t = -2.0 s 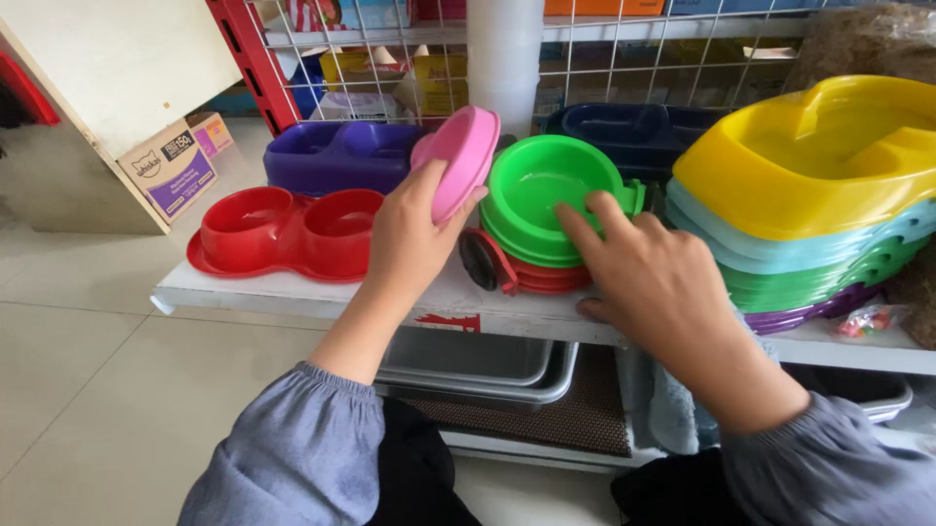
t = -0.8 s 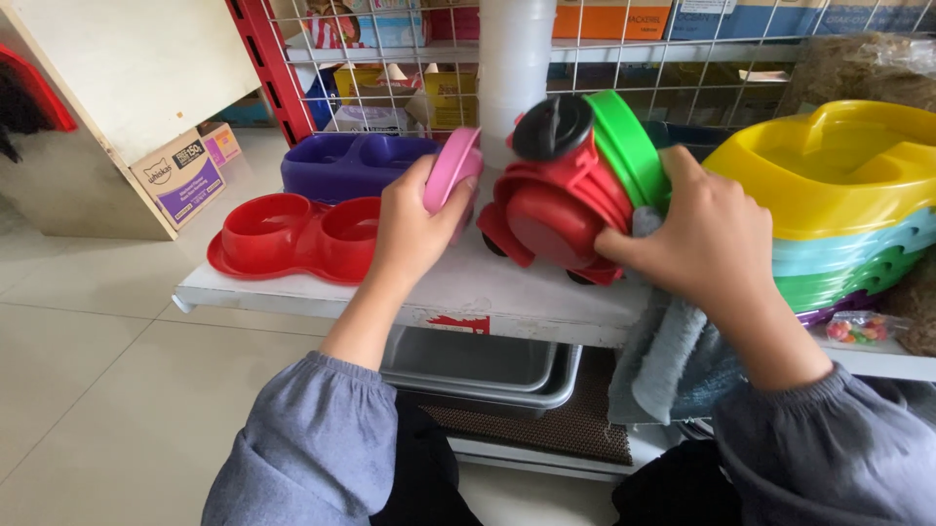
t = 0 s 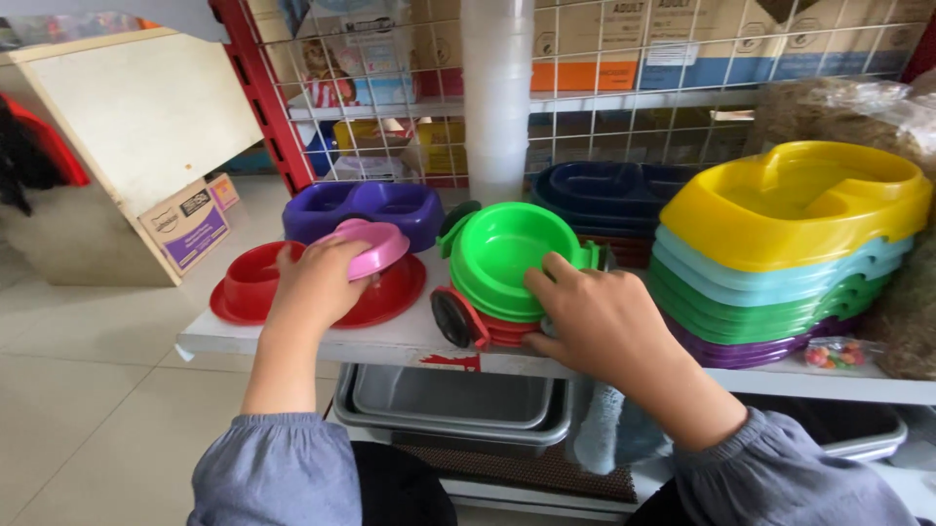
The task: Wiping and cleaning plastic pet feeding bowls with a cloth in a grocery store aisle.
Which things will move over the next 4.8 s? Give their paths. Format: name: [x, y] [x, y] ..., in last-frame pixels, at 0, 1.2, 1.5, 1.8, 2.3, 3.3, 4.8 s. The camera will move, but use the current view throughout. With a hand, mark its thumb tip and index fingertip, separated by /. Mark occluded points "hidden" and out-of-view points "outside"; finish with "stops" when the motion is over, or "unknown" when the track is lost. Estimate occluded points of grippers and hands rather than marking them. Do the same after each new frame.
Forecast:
green bowl with black clamp knob: [518, 251] [579, 158] [538, 193] [556, 185] [541, 160] [544, 158] [501, 193]
stack of green and red clamp bowls: [505, 313] [534, 332] stops
grey-blue cloth: [611, 416] [651, 355] [644, 374] [656, 314] [690, 234] [575, 256] [538, 308]
left hand: [370, 279]/[376, 251] [490, 242]/[475, 201] [511, 236]/[495, 191] [505, 207]/[491, 167] [515, 191]/[505, 161] [499, 184]/[505, 202] [476, 199]/[472, 156]
right hand: [539, 341]/[545, 287] [594, 241]/[613, 199] [572, 266]/[565, 245] [627, 185]/[650, 142] [789, 16]/[783, 102] [524, 249]/[527, 181] [515, 278]/[508, 246]

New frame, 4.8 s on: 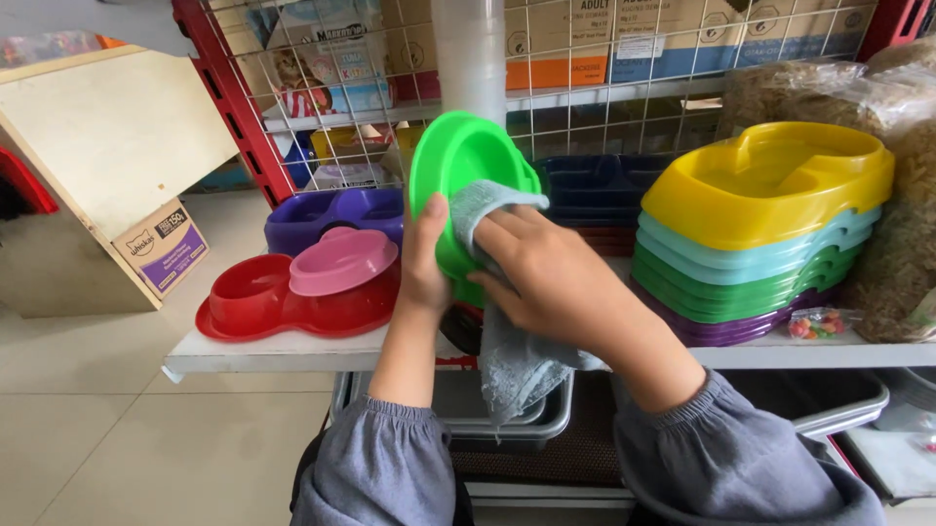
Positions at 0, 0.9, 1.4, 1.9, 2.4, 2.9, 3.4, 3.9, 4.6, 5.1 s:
green bowl with black clamp knob: [468, 197] [486, 260] [513, 218] [516, 222] [530, 229] [553, 234] [544, 227] [550, 257] [531, 256] [526, 257]
grey-blue cloth: [512, 307] [578, 261] [554, 298] [577, 301] [602, 275] [620, 278] [672, 244] [638, 294] [625, 294] [626, 289]
left hand: [444, 205]/[437, 163] [485, 246]/[501, 226] [490, 268]/[500, 162] [481, 254]/[493, 157] [531, 233]/[531, 194] [537, 247]/[544, 212] [515, 241]/[520, 201] [536, 259]/[524, 256] [509, 250]/[500, 239] [487, 251]/[509, 206]
right hand: [487, 279]/[477, 248] [489, 224]/[452, 190] [573, 151]/[549, 134] [557, 202]/[548, 127] [574, 194]/[559, 99] [639, 133]/[632, 145] [769, 93]/[763, 49] [611, 135]/[589, 148] [647, 134]/[626, 155] [654, 136]/[613, 172]

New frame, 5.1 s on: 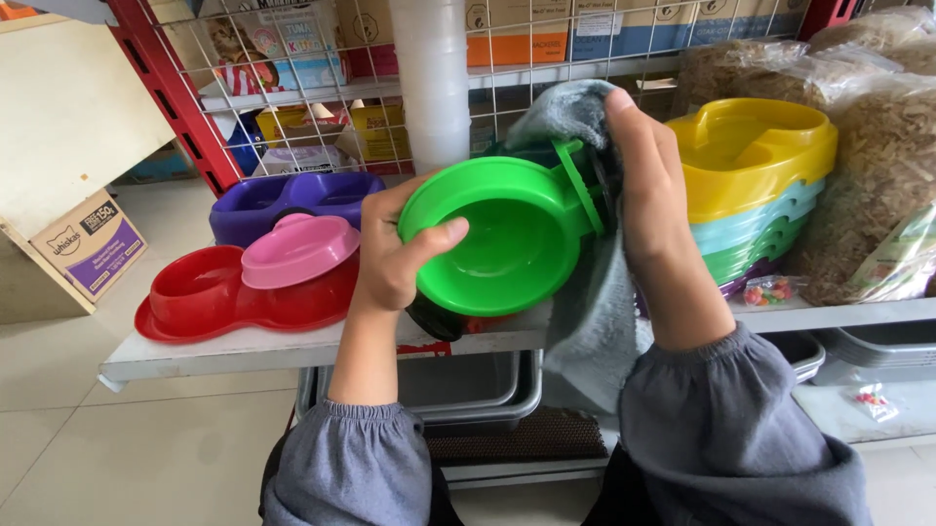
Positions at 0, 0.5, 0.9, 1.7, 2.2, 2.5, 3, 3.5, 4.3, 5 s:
green bowl with black clamp knob: [494, 234] [507, 237] [510, 226] [516, 211] [458, 167] [519, 182] [483, 130] [464, 115] [477, 120] [498, 112]
grey-blue cloth: [597, 263] [592, 268] [605, 255] [598, 258] [571, 239] [576, 254] [581, 237] [566, 246] [538, 268] [575, 277]
left hand: [452, 228]/[474, 180] [471, 245]/[479, 185] [508, 236]/[482, 181] [502, 210]/[503, 196] [445, 159]/[427, 143] [531, 202]/[497, 141] [510, 199]/[510, 141] [492, 181]/[511, 135] [501, 176]/[444, 100] [512, 203]/[501, 178]
right hand: [623, 101]/[581, 142] [652, 96]/[628, 99] [702, 87]/[641, 95] [707, 81]/[668, 86] [606, 105]/[568, 123] [626, 96]/[602, 107] [610, 94]/[598, 110] [616, 97]/[582, 138] [505, 174]/[527, 137] [523, 183]/[538, 111]

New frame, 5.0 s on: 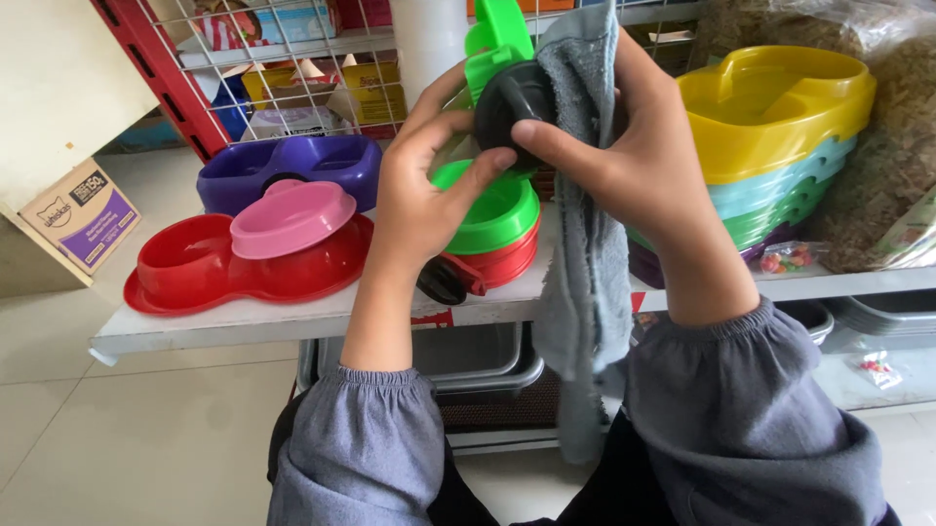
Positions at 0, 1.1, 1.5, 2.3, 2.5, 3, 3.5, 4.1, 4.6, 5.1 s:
green bowl with black clamp knob: [500, 51] [492, 40] [489, 37] [513, 31] [517, 26] [509, 21] [498, 7] [570, 35] [580, 59] [555, 115]
grey-blue cloth: [585, 241] [560, 225] [573, 195] [563, 232] [560, 232] [558, 243] [576, 217] [600, 253] [616, 263] [609, 258]
left hand: [516, 159]/[503, 131] [490, 151]/[467, 91] [500, 150]/[476, 98] [503, 164]/[483, 104] [508, 166]/[484, 111] [503, 162]/[479, 105] [476, 150]/[457, 82] [490, 179]/[483, 106] [500, 195]/[493, 125] [514, 206]/[517, 144]
right hand: [529, 135]/[547, 48] [560, 100]/[569, 87] [657, 24]/[651, 40] [527, 99]/[554, 60] [530, 101]/[558, 62] [533, 99]/[554, 88] [602, 50]/[592, 55] [577, 98]/[570, 71] [569, 142]/[569, 109] [569, 135]/[588, 91]

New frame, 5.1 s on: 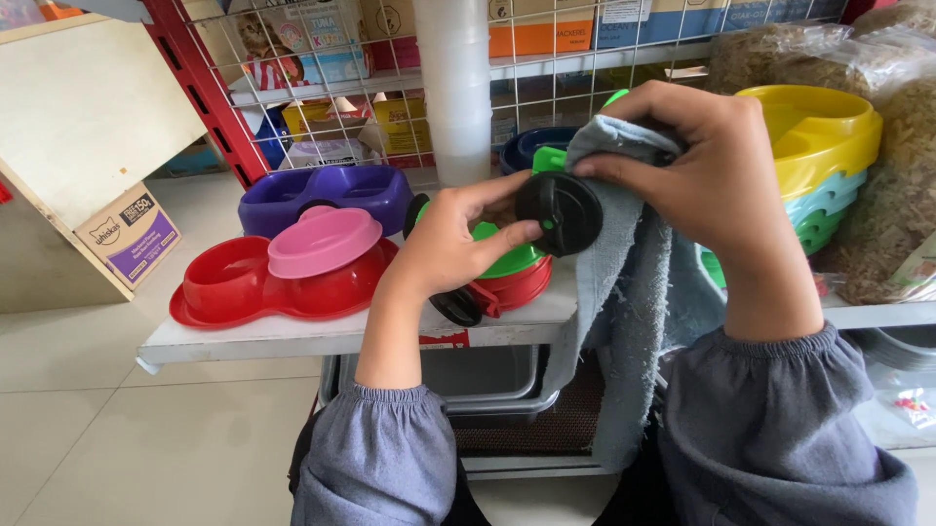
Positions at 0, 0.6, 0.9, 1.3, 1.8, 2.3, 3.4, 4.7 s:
green bowl with black clamp knob: [570, 153] [569, 124] [571, 80] [571, 79] [519, 59] [476, 50] [479, 53] [474, 58]
grey-blue cloth: [620, 285] [608, 296] [602, 293] [599, 292] [575, 284] [557, 277] [588, 279] [597, 281]
left hand: [532, 235]/[535, 178] [540, 229]/[530, 168] [550, 223]/[539, 166] [512, 218]/[526, 155] [499, 168]/[490, 144] [472, 161]/[460, 133] [494, 167]/[475, 140] [505, 169]/[483, 132]
right hand: [583, 172]/[600, 133] [592, 152]/[579, 148] [590, 147]/[573, 167] [553, 186]/[559, 125] [527, 170]/[560, 137] [524, 168]/[544, 140] [537, 166]/[562, 133] [559, 156]/[568, 87]

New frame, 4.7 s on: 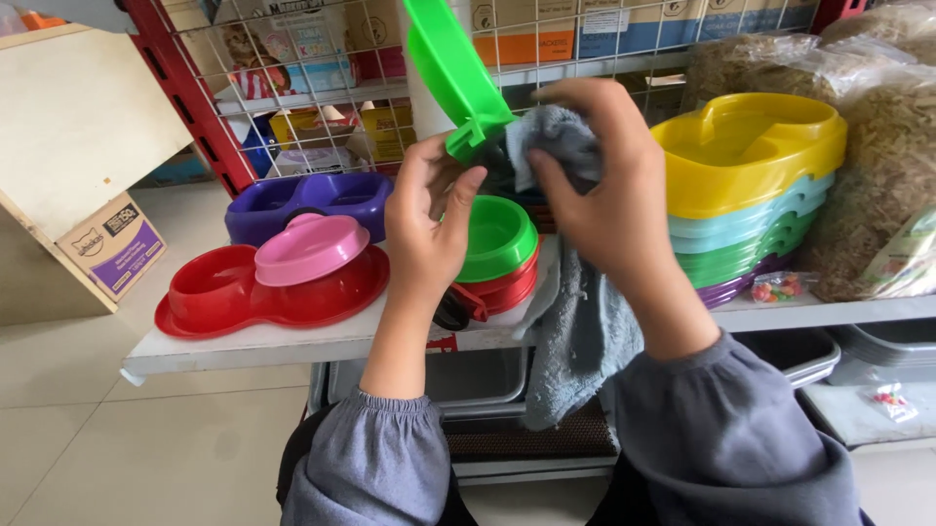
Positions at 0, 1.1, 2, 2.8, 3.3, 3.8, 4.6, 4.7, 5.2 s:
green bowl with black clamp knob: [453, 70] [430, 126] [477, 178] [495, 186] [479, 187] [480, 194] [479, 200] [474, 200] [470, 209]
grey-blue cloth: [578, 285] [579, 294] [579, 306] [598, 286] [614, 284] [656, 273] [536, 311] [525, 314] [510, 314]
left hand: [486, 177]/[465, 141] [466, 170]/[457, 156] [493, 211]/[485, 141] [423, 159]/[458, 137] [383, 152]/[414, 202] [388, 154]/[410, 208] [441, 172]/[462, 166] [416, 174]/[463, 164] [378, 181]/[453, 167]
right hand: [538, 164]/[544, 98] [555, 137]/[547, 132] [535, 153]/[553, 83] [618, 98]/[588, 83] [586, 133]/[596, 112] [641, 146]/[621, 133] [499, 178]/[503, 130] [465, 214]/[501, 136] [430, 252]/[467, 153]

